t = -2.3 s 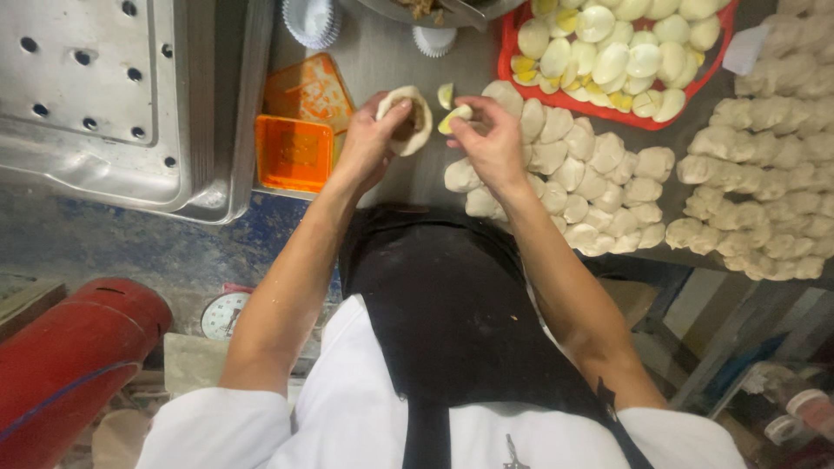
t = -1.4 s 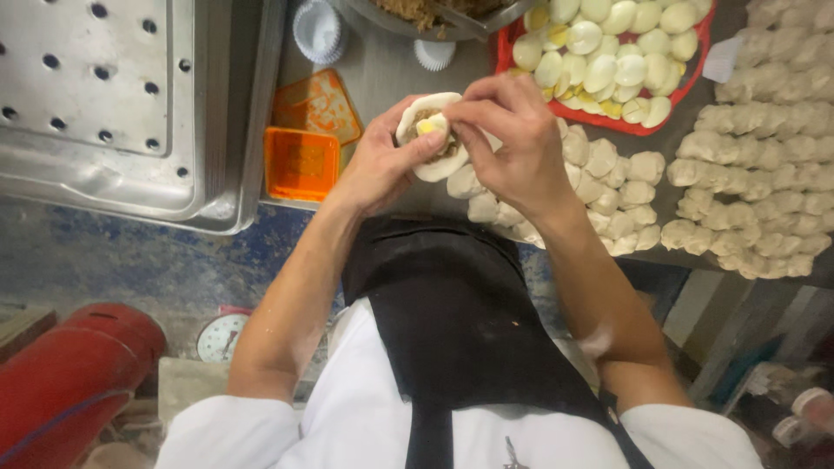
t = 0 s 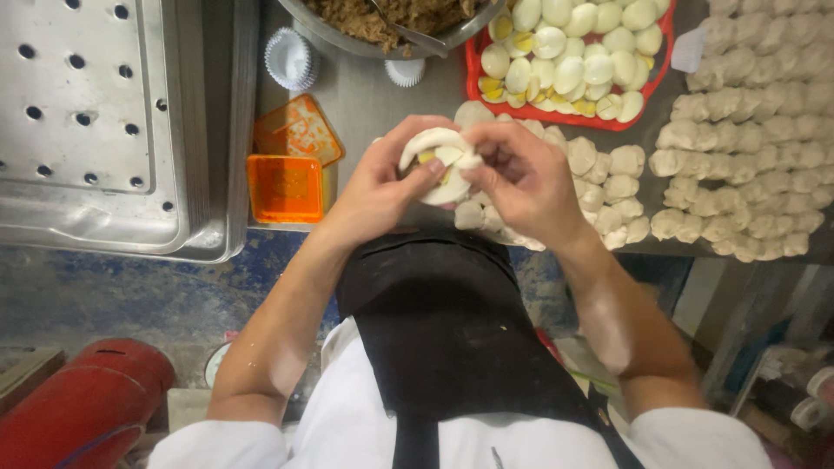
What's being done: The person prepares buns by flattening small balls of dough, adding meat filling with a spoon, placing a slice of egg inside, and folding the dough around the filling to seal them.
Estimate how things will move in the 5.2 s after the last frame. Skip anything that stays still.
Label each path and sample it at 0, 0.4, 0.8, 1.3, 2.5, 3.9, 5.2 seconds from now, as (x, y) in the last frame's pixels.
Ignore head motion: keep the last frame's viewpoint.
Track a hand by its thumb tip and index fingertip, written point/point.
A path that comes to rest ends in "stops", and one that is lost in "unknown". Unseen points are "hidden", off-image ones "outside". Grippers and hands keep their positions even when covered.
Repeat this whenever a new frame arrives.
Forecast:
filled dough bun: (438, 164) (444, 171) (435, 139) (451, 140) (451, 176) (457, 193) (364, 98)
boiled egg slice: (429, 156) (434, 148) (438, 140) hidden hidden hidden hidden
white paper cup liner: (405, 70) (405, 70) (405, 70) (405, 70) (405, 70) (405, 70) (356, 94)
left hand: (441, 165)/(452, 131) (433, 176)/(455, 146) (424, 149)/(420, 98) (434, 146)/(441, 106) (420, 163)/(477, 120) (455, 166)/(465, 154) (329, 105)/(338, 98)
right hand: (463, 170)/(470, 147) (451, 176)/(451, 159) (450, 162)/(455, 147) (454, 161)/(458, 132) (472, 188)/(470, 169) (463, 201)/(467, 186) (366, 109)/(361, 76)

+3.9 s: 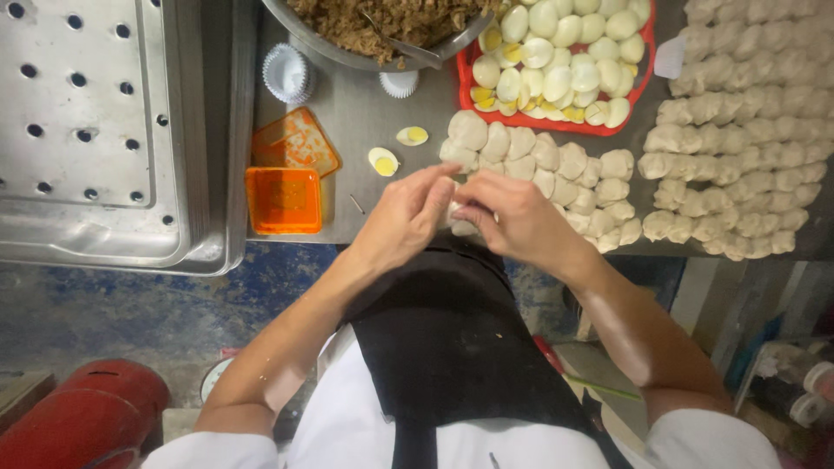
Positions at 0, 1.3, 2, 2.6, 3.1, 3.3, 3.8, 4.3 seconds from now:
filled dough bun: (452, 206) (349, 112) (168, 175) (7, 265) stops
dough ball shaped into a bun: (468, 129) (468, 129) (468, 129) (468, 129) (471, 144) (501, 155) (405, 224) (388, 221)
white paper cup liner: (399, 81) (346, 108) (182, 173) (17, 266) stops
left hand: (450, 179)/(459, 167) (325, 119)/(334, 111) (205, 198)/(229, 154) (133, 316)/(174, 274) (432, 119)/(444, 124) (433, 112)/(454, 131) (355, 144)/(435, 60) (289, 124)/(384, 62)
right hand: (458, 214)/(461, 199) (362, 123)/(356, 91) (258, 159)/(243, 111) (292, 198)/(276, 178) (462, 153)/(480, 137) (471, 172)/(498, 152) (386, 186)/(413, 71) (404, 214)/(404, 162)

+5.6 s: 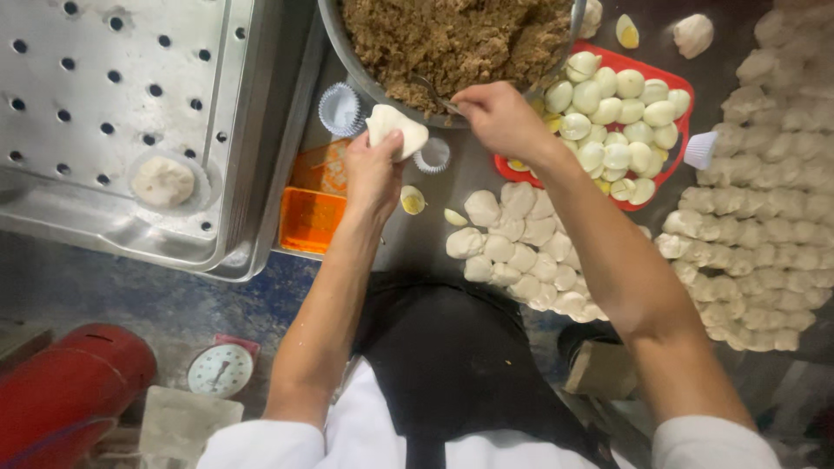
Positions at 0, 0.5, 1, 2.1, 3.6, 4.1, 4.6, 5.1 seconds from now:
dough ball shaped into a bun: (396, 130) (426, 98) (364, 96) (446, 88) (446, 98) (427, 108) (433, 102) (443, 93)
metal spoon: (438, 98) (458, 109) (433, 108) (472, 111) (487, 90) (471, 100) (460, 110) (485, 87)
left hand: (397, 131)/(400, 118) (387, 78)/(418, 73) (337, 90)/(346, 77) (417, 78)/(422, 65) (415, 105)/(423, 83) (413, 108)/(413, 89) (412, 108)/(412, 89) (410, 108)/(411, 82)
right hand: (459, 103)/(450, 99) (480, 126)/(466, 105) (449, 124)/(438, 110) (488, 151)/(485, 119) (501, 139)/(499, 118) (486, 164)/(484, 138) (488, 163)/(481, 140) (501, 148)/(500, 124)

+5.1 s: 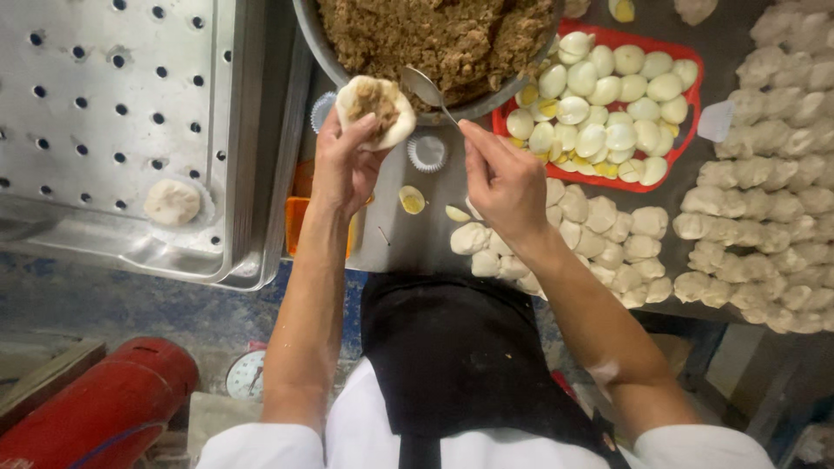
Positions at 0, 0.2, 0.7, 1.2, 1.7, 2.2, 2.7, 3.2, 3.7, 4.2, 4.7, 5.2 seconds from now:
dough ball shaped into a bun: (375, 112) (374, 116) (322, 136) (387, 207) (401, 202) (386, 176) (346, 175) (358, 173) (402, 189) (430, 208) (450, 206) (442, 200)
metal spoon: (429, 92) (438, 93) (437, 121) stops
boiled egg half: (410, 199) (410, 199) (410, 199) (400, 195) (392, 206) (371, 209) (331, 210) (347, 206) (393, 232) hidden hidden hidden
boiled egg wedge: (457, 214) (457, 214) (457, 214) (457, 214) (457, 214) (457, 214) (433, 200) (348, 186) (394, 204) hidden hidden hidden
left hand: (372, 116)/(370, 90) (377, 118)/(372, 90) (301, 122)/(321, 91) (388, 206)/(391, 189) (401, 198)/(409, 185) (387, 182)/(393, 149) (341, 186)/(345, 144) (358, 187)/(354, 139) (409, 205)/(401, 159) (433, 222)/(439, 183) (449, 218)/(465, 190) (435, 217)/(432, 139)
right hand: (469, 144)/(463, 120) (463, 137)/(456, 118) (428, 156)/(425, 139) (408, 197)/(412, 186) (415, 201)/(420, 194) (413, 175)/(406, 165) (435, 192)/(434, 173) (421, 195)/(422, 180) (434, 202)/(436, 177) (457, 221)/(453, 188) (458, 219)/(462, 208) (456, 212)/(459, 195)

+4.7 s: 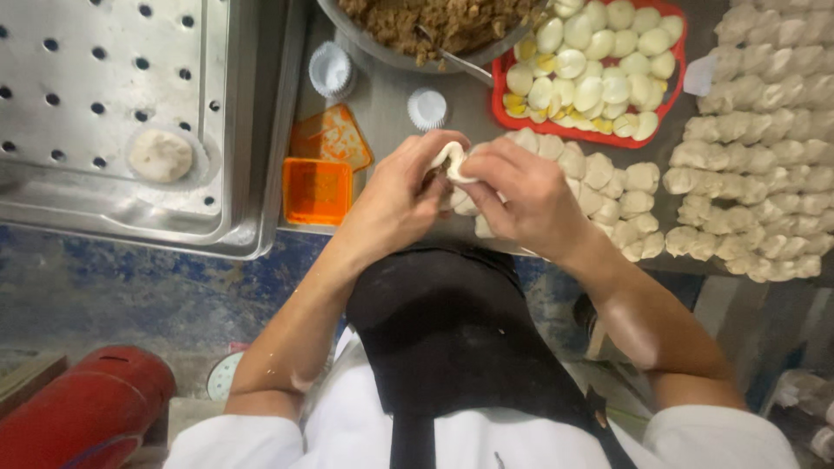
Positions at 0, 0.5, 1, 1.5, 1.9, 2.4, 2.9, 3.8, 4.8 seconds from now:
dough ball shaped into a bun: (450, 164) (440, 159) (438, 161) (425, 165) (409, 184) (436, 192) (433, 156) (430, 212) (421, 132)
white paper cup liner: (427, 108) (427, 108) (427, 108) (427, 108) (427, 108) (427, 108) (427, 108) (427, 108) (425, 127)
left hand: (449, 178)/(465, 147) (434, 178)/(429, 92) (411, 142)/(440, 116) (368, 189)/(402, 97) (387, 217)/(424, 144) (419, 162)/(468, 146) (416, 149)/(437, 129) (420, 181)/(435, 184) (382, 115)/(416, 106)
right hand: (459, 178)/(463, 164) (456, 173)/(459, 154) (446, 173)/(451, 137) (452, 181)/(453, 162) (449, 196)/(455, 154) (456, 199)/(455, 186) (462, 163)/(467, 145) (444, 213)/(445, 201) (424, 148)/(434, 111)

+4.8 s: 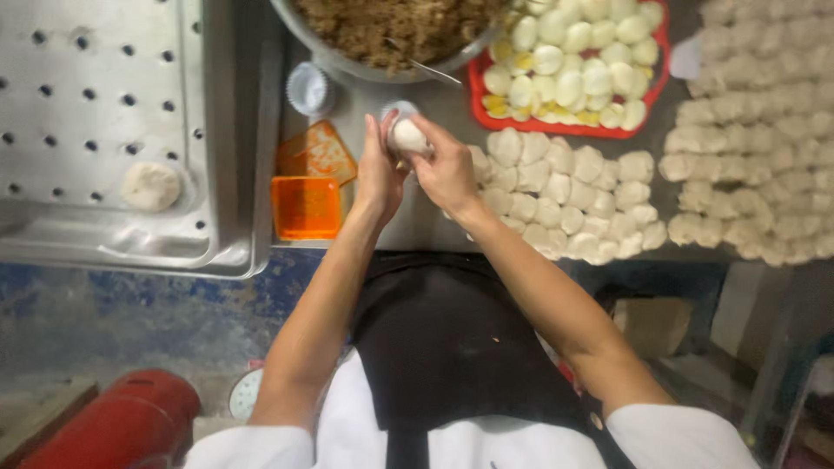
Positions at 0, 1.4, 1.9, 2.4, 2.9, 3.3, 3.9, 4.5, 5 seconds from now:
dough ball shaped into a bun: (408, 135) hidden (436, 163) (436, 163) (436, 163) (436, 163) (436, 163) hidden hidden
small dough ball: (477, 163) (413, 255) (406, 234) (391, 206) (343, 155) (323, 117) (369, 46) (385, 76) (386, 84)
metal spoon: (430, 69) (430, 69) (430, 69) (449, 94) (354, 43) (373, 81) (438, 75) (416, 64) (419, 82)
white paper cup liner: (403, 133) hidden (452, 166) (452, 166) (452, 166) (452, 166) (452, 166) hidden hidden
left hand: (365, 121)/(402, 109) (367, 129)/(432, 74) (352, 139)/(399, 72) (404, 209)/(402, 198) (337, 148)/(343, 136) (321, 116)/(327, 102) (341, 28)/(365, 18) (390, 66)/(387, 46) (383, 70)/(387, 54)
right hand: (410, 152)/(418, 115) (397, 152)/(439, 39) (430, 216)/(430, 158) (448, 118)/(464, 96) (390, 90)/(369, 57) (391, 91)/(375, 78) (462, 125)/(450, 88) (461, 120)/(450, 82) (466, 128)/(453, 91)

